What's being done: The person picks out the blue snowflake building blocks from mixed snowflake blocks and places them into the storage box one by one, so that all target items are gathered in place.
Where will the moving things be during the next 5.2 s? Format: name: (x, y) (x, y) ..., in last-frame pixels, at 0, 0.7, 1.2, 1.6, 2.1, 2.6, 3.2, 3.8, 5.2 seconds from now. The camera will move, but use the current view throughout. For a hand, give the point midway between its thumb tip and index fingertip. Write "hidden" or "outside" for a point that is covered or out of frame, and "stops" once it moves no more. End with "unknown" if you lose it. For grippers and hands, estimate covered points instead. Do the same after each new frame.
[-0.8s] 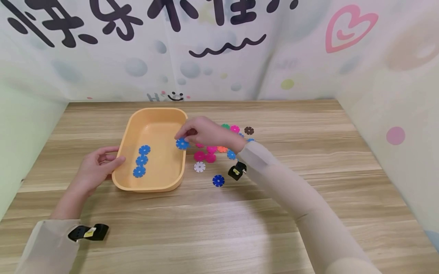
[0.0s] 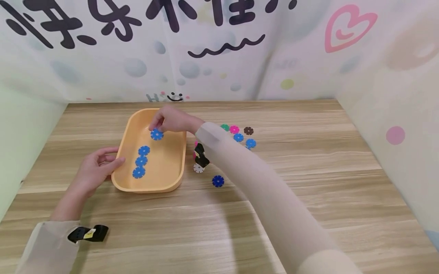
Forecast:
blue snowflake block: (157, 134) (148, 135) (146, 136) (146, 139) stops
right hand: (155, 129) (147, 130) (146, 131) (146, 134) (146, 135) (145, 132) (142, 118) (188, 132) (243, 161)

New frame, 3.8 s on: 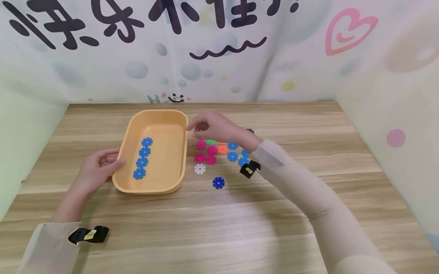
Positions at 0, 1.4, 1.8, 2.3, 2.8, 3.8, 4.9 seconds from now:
blue snowflake block: (243, 162) (243, 162) (243, 162) (243, 162) (243, 162) (241, 161) (197, 145)
right hand: (189, 133) (243, 163) (242, 162) (243, 163) (244, 163) (241, 157) (195, 141)

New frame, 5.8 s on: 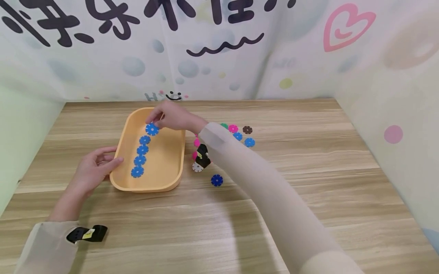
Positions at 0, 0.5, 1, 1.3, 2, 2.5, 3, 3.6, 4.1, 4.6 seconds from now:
blue snowflake block: (152, 129) (144, 126) (141, 126) (144, 126) (149, 130) stops
right hand: (151, 123) (144, 121) (143, 122) (146, 123) (152, 125) (151, 126) (151, 127) (135, 111) (172, 123) (217, 136)

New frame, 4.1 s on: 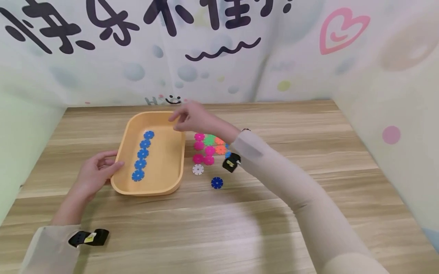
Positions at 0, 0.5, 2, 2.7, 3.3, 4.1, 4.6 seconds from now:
blue snowflake block: (228, 155) (228, 155) (229, 157) (229, 156) (227, 156) (216, 155) (187, 158)
right hand: (172, 126) (216, 138) (227, 157) (228, 157) (226, 157) (214, 152) (184, 154)

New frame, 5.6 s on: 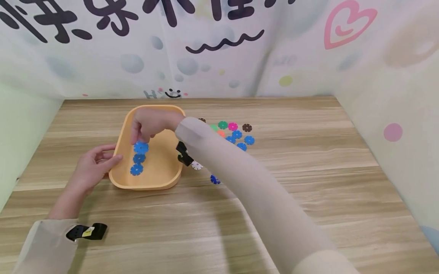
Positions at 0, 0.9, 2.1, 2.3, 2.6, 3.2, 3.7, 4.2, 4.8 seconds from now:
blue snowflake block: (141, 148) (145, 158) (152, 168) stops
right hand: (139, 140) (144, 152) (150, 163) (150, 163) (150, 163) (144, 147) (183, 134) (232, 146) (242, 147)

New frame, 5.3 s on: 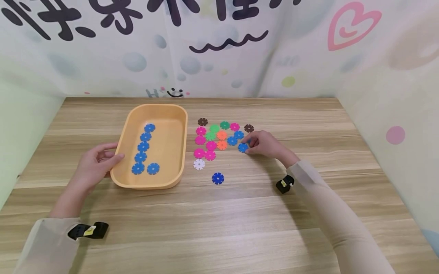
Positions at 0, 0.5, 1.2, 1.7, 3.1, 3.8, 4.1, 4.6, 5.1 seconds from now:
blue snowflake block: (243, 148) (243, 148) (242, 149) (235, 151) (166, 152) (156, 150) (154, 153) (156, 155) (156, 157)
right hand: (244, 148) (243, 147) (243, 147) (234, 146) (162, 148) (153, 146) (153, 149) stops

